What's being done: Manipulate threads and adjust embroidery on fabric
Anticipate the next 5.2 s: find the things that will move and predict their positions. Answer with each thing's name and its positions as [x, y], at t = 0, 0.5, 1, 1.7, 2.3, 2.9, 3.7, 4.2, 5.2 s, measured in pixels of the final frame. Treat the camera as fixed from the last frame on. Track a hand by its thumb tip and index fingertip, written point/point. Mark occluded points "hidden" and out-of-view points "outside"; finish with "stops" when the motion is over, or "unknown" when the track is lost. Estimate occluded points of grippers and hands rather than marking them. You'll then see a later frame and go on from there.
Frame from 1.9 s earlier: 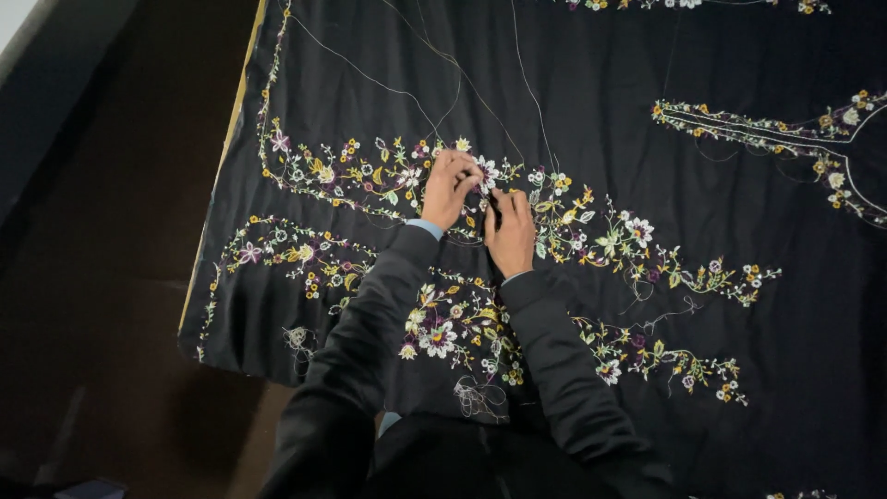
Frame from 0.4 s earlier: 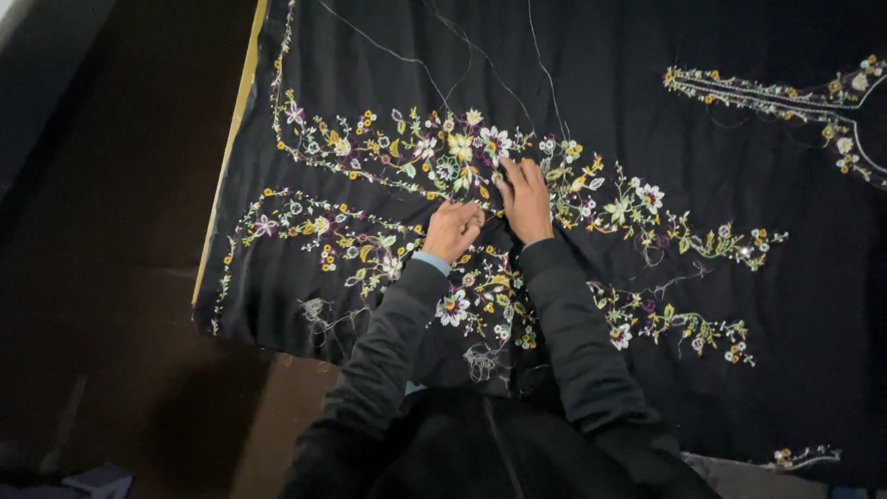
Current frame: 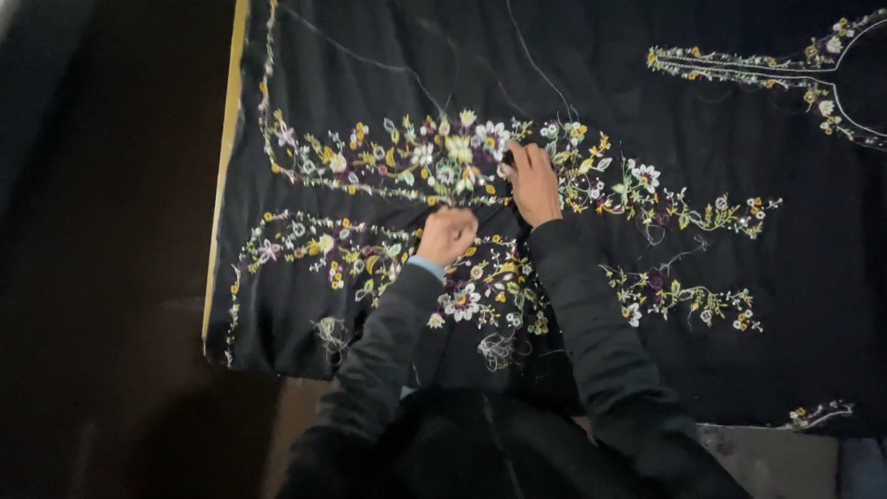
black floral embroidered fabric: [557, 161] [549, 161] [548, 157] [552, 156] [555, 158] [553, 157] [539, 160] stops
left hand: [475, 227]/[476, 230] [437, 231]/[441, 230] [404, 225]/[402, 208] [451, 206]/[443, 217] [497, 206]/[489, 203] [427, 207]/[428, 222] [455, 197]/[449, 208] [415, 194]/[408, 195] [423, 197]/[421, 194]
right hand: [507, 156]/[510, 145] [470, 167]/[507, 145] [470, 168]/[509, 144] [493, 161]/[508, 146] [510, 167]/[506, 159] [513, 164]/[507, 157] [472, 162]/[498, 155] [470, 160]/[501, 153] [440, 157]/[449, 142]

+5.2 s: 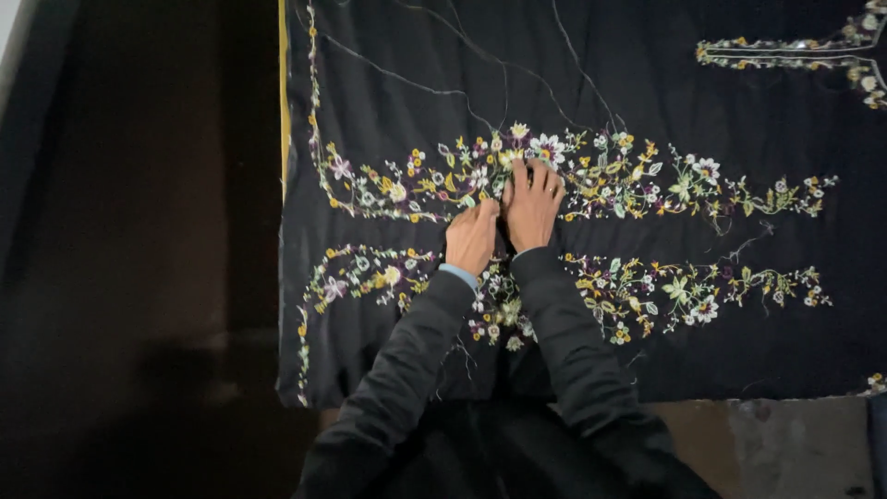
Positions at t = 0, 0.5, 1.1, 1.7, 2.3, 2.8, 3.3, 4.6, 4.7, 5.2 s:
left hand: [493, 216]/[492, 214] [472, 221]/[461, 226] [463, 217]/[454, 205] [467, 212]/[467, 221] [450, 218]/[445, 214] [425, 225]/[424, 240] [442, 215]/[436, 216] [447, 202]/[441, 204] [449, 204]/[441, 207] [447, 207]/[446, 210]
right hand: [510, 174]/[519, 158] [510, 168]/[515, 154] [517, 167]/[531, 149] [518, 161]/[537, 146] [525, 167]/[541, 153] [478, 183]/[490, 164] [481, 179]/[497, 160] [478, 183]/[495, 164] [483, 179]/[501, 160] [476, 183]/[494, 163]

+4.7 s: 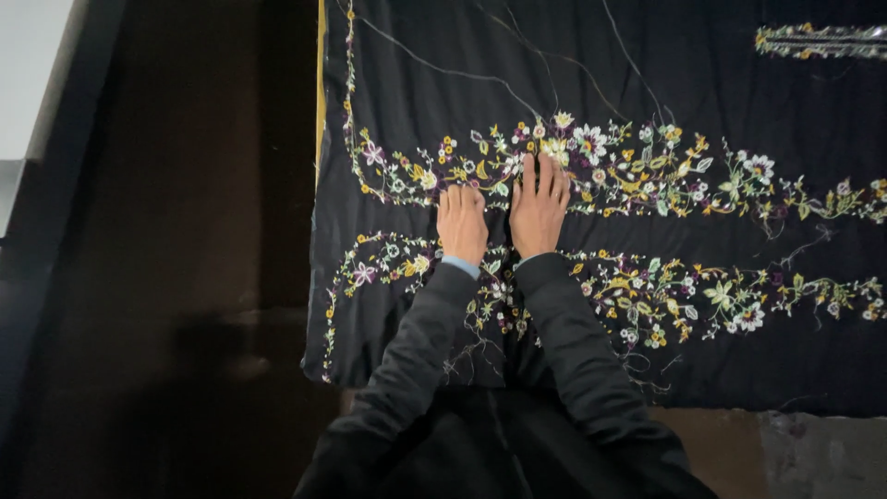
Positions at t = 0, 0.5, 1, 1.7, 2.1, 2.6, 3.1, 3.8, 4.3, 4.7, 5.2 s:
black floral embroidered fabric: [661, 158] [657, 161] [646, 161] [642, 161] [645, 156] [643, 156] [638, 158] [633, 160] [641, 155] stops
left hand: [481, 195]/[473, 198] [479, 198]/[478, 201] [477, 201]/[481, 197] [449, 203]/[449, 197] [451, 199]/[447, 204] [451, 206]/[446, 216] [434, 215]/[430, 234] [386, 195]/[399, 215] [422, 219]/[426, 221] [439, 196]/[439, 198] [431, 204]/[436, 202]
right hand: [519, 171]/[539, 151] [511, 174]/[531, 154] [510, 182]/[522, 154] [518, 174]/[533, 154] [465, 184]/[470, 156] [465, 183]/[469, 155] [466, 187]/[465, 155] [468, 180]/[472, 152] stops

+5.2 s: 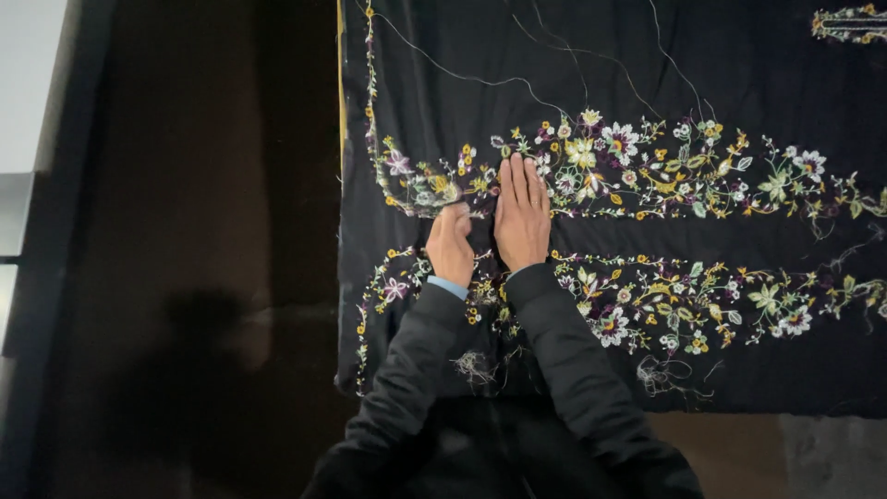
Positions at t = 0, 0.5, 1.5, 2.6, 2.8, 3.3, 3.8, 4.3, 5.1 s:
black floral embroidered fabric: [697, 158] [694, 161] [691, 165] [691, 165] [692, 166] [690, 171] [678, 180] [692, 177] [685, 168]
left hand: [462, 216]/[468, 214] [460, 212]/[458, 201] [446, 214]/[448, 210] [396, 219]/[403, 216] [393, 222]/[396, 218] [383, 224]/[385, 224] [381, 225]/[387, 250] [382, 247]/[384, 266] [447, 208]/[432, 210]
right hand: [500, 191]/[505, 158] [502, 185]/[510, 156] [503, 187]/[507, 161] [502, 192]/[509, 161] [505, 189]/[513, 161] [479, 202]/[478, 170] [423, 223]/[422, 188] [425, 221]/[425, 184] [437, 237]/[442, 179]

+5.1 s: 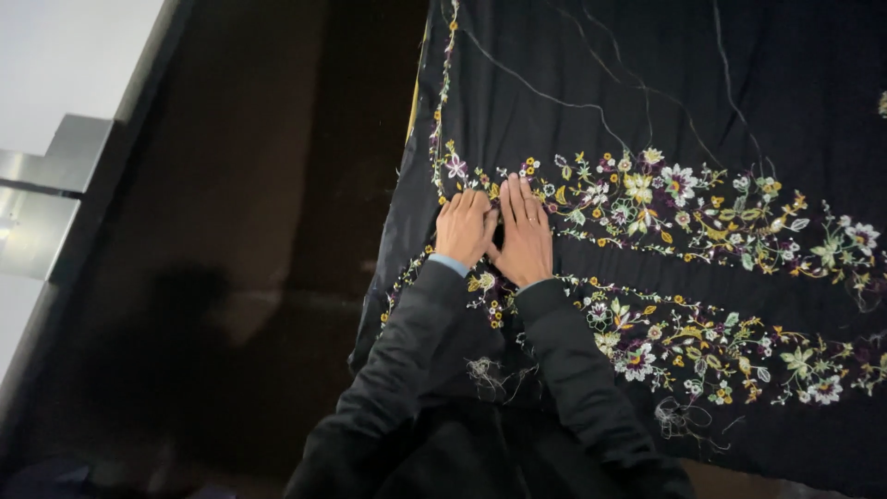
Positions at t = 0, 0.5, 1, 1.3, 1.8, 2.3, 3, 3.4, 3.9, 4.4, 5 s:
left hand: [498, 213]/[484, 212] [470, 207]/[464, 218] [491, 207]/[482, 213] [496, 201]/[491, 204] [469, 215]/[470, 218] [499, 207]/[489, 203] [478, 214]/[476, 222] [487, 214]/[478, 217] [503, 216]/[487, 203] [454, 204]/[454, 205] [479, 203]/[472, 206]

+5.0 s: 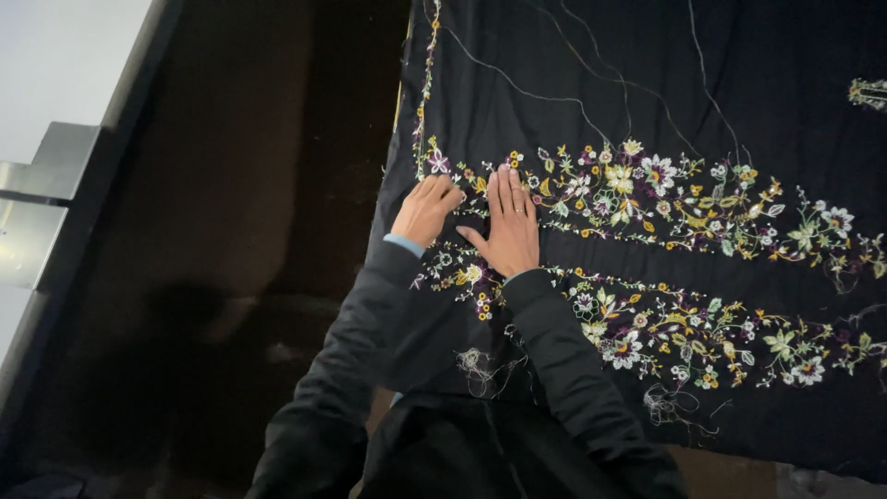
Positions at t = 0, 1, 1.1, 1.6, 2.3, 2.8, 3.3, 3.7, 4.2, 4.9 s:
left hand: [462, 197]/[455, 201] [398, 231]/[404, 230] [410, 222]/[416, 214] [437, 191]/[438, 193] [425, 195]/[421, 194] [436, 224]/[434, 219] [432, 209]/[435, 210] [450, 194]/[461, 203] [416, 200]/[405, 182] [413, 170]/[411, 175]

